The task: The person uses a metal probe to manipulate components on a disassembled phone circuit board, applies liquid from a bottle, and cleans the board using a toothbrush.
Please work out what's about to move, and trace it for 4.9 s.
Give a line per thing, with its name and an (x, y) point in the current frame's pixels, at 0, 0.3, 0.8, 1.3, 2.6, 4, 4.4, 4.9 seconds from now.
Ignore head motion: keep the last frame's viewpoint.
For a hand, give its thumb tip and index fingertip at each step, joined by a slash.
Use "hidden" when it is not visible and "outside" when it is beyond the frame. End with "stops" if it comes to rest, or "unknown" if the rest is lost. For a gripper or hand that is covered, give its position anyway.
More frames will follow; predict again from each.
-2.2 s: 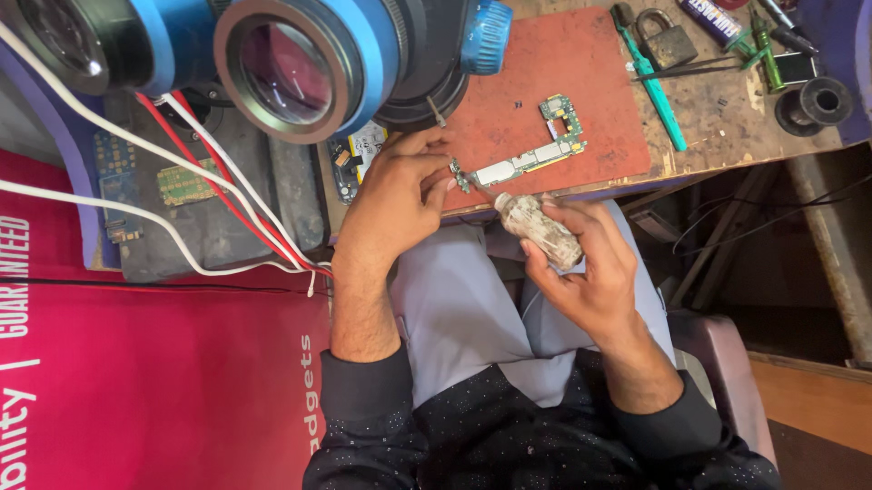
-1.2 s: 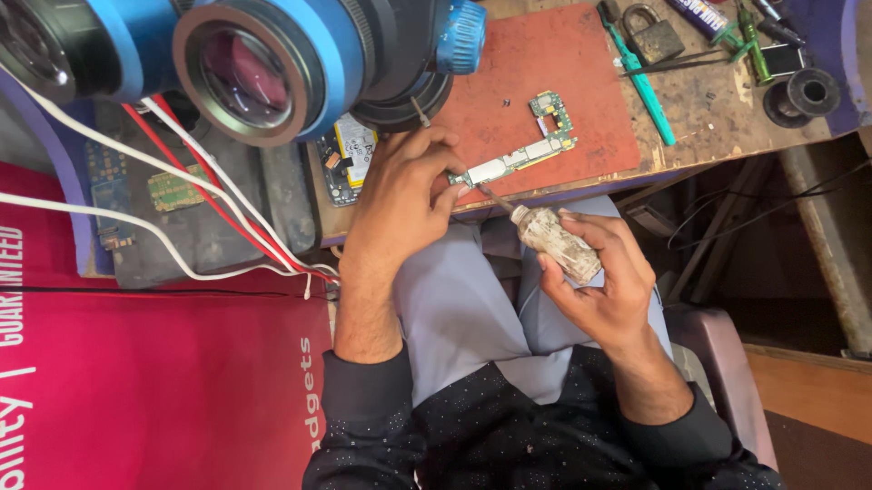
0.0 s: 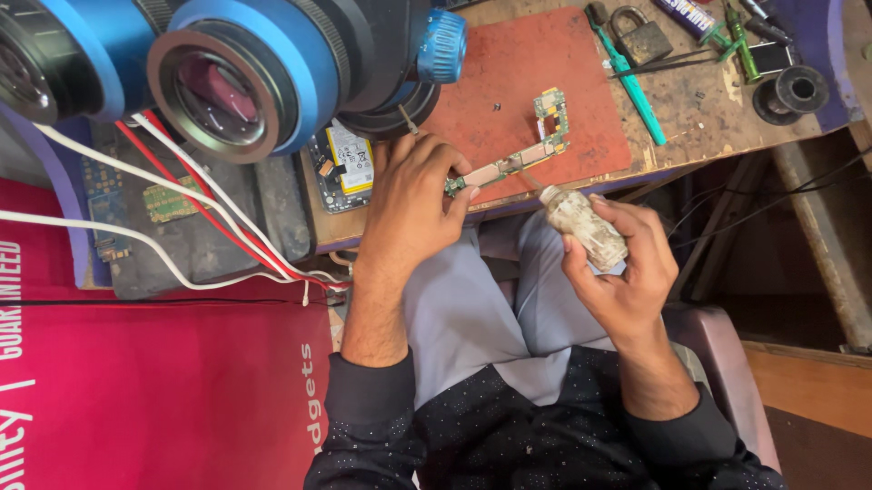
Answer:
stained needle-tip bottle: (586, 229) (592, 229) (612, 229) (623, 213) (632, 211) (620, 190) (622, 198) (633, 184)
right hand: (570, 233)/(602, 205) (574, 235)/(606, 208) (595, 233)/(629, 206) (606, 218)/(639, 193) (615, 212)/(649, 189) (604, 193)/(640, 167) (607, 202)/(644, 176) (615, 188)/(654, 164)

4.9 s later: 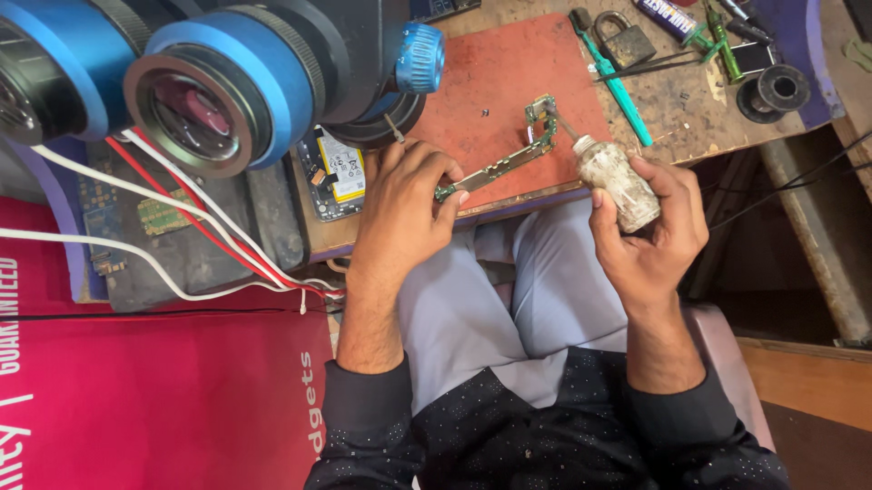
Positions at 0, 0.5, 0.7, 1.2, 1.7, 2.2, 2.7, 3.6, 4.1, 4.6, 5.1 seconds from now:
stained needle-tip bottle: (619, 185) (623, 183) (626, 195) (625, 205) (622, 217) (643, 221) (668, 216) (671, 227) (647, 226) (634, 233) (617, 235)
left hand: (463, 198)/(454, 178) (462, 198)/(453, 180) (463, 196)/(454, 176) (462, 196)/(453, 177) (461, 196)/(450, 178) (455, 173)/(446, 161) (460, 175)/(450, 166) (461, 198)/(448, 145) (470, 187)/(458, 166) stops
right hand: (602, 190)/(638, 165) (604, 186)/(639, 167) (610, 196)/(644, 179) (609, 206)/(641, 182) (603, 220)/(634, 198) (626, 222)/(661, 205) (650, 215)/(683, 203) (651, 225)/(690, 211) (623, 226)/(662, 211) (611, 232)/(649, 214) (594, 238)/(633, 212)

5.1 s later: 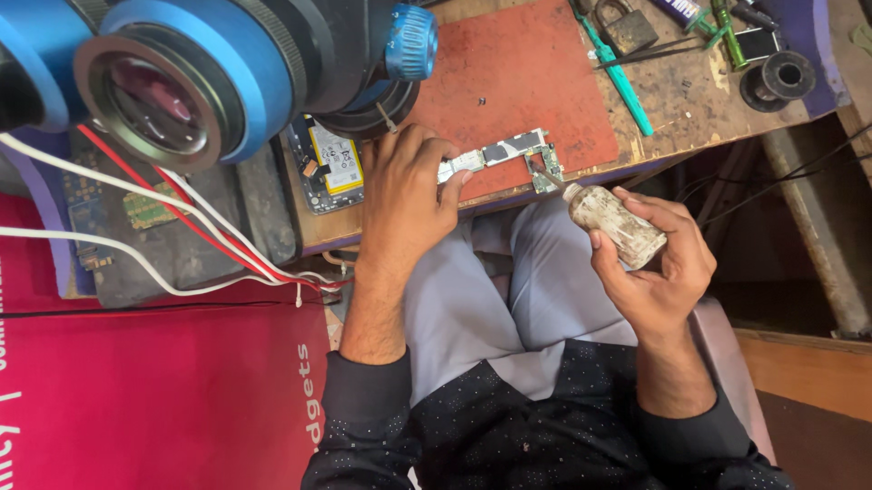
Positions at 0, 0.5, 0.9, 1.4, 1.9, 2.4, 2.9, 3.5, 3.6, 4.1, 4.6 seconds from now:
stained needle-tip bottle: (616, 226) (627, 253) (641, 261) (635, 236) (625, 216) (606, 194) (546, 217) (512, 240) (507, 242) (515, 262) (709, 171)
left hand: (465, 176)/(452, 155) (466, 176)/(453, 155) (466, 175)/(453, 156) (466, 175)/(453, 156) (467, 175)/(453, 156) (465, 174)/(451, 154) (430, 168)/(427, 143) (407, 185)/(426, 163) (404, 183)/(427, 162) (407, 184)/(429, 161) (478, 167)/(467, 132)
right hand: (592, 229)/(632, 202) (602, 254)/(643, 230) (617, 261)/(658, 238) (610, 237)/(653, 216) (602, 218)/(643, 194) (584, 196)/(625, 172) (526, 226)/(563, 193) (500, 248)/(529, 215) (494, 250)/(523, 216) (501, 270)/(528, 235) (688, 185)/(735, 173)

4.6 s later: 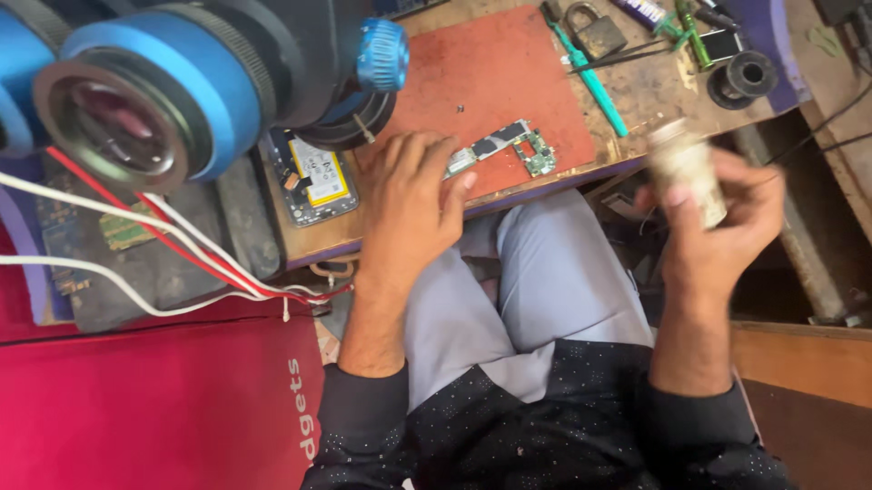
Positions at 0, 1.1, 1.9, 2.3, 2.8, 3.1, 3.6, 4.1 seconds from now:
phone circuit board: (485, 146) (477, 144) (466, 148) stops
stained needle-tip bottle: (687, 174) (666, 44) stops
green toothbrush: (587, 75) (587, 75) (592, 55) (521, 194) (535, 202) (529, 200) (538, 207) (540, 204)
black metal tweezers: (623, 56) (632, 48) (602, 36) stops
right hand: (668, 188)/(711, 175) (629, 97)/(635, 93) (621, 72)/(616, 60) (561, 216)/(558, 173) (565, 240)/(548, 198) (557, 236)/(541, 194) (567, 242)/(545, 200) (567, 241)/(553, 199)

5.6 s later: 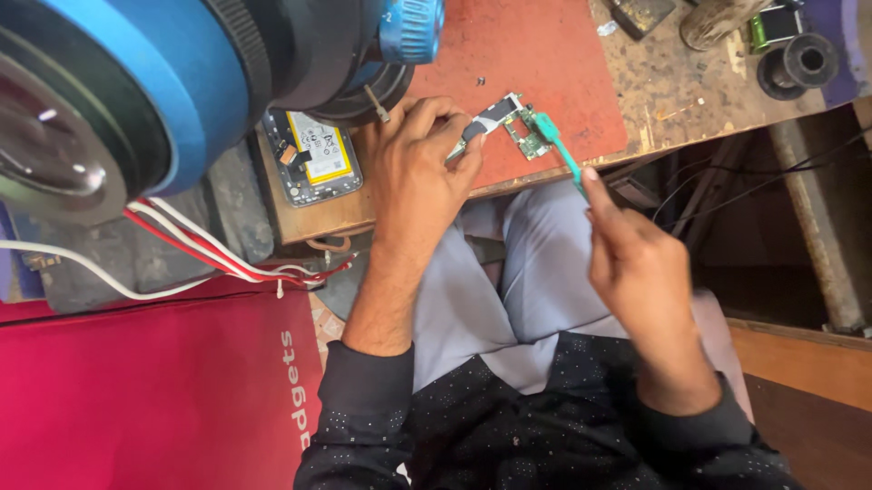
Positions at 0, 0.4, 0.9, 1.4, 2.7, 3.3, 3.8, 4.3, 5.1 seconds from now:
green toothbrush: (576, 173) (568, 162) (558, 203) (566, 178) (546, 177) (553, 181) (542, 143) (532, 149) (560, 164)
right hand: (594, 218)/(588, 170) (588, 215)/(580, 167) (587, 239)/(578, 193) (582, 222)/(577, 178) (567, 230)/(553, 176) (579, 235)/(567, 183) (566, 203)/(554, 144) (554, 203)/(542, 147) (581, 221)/(569, 167)

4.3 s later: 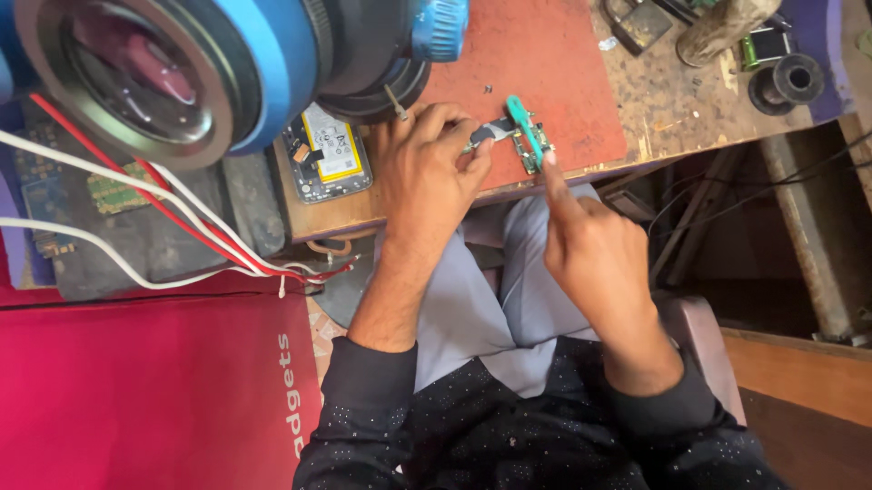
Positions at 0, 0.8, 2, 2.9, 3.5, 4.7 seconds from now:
green toothbrush: (538, 154) (564, 169) (567, 192) (568, 189) (557, 169) (553, 153)
right hand: (558, 207)/(548, 152) (583, 225)/(573, 172) (577, 244)/(576, 199) (579, 254)/(583, 188) (578, 239)/(571, 175) (570, 220)/(562, 159)

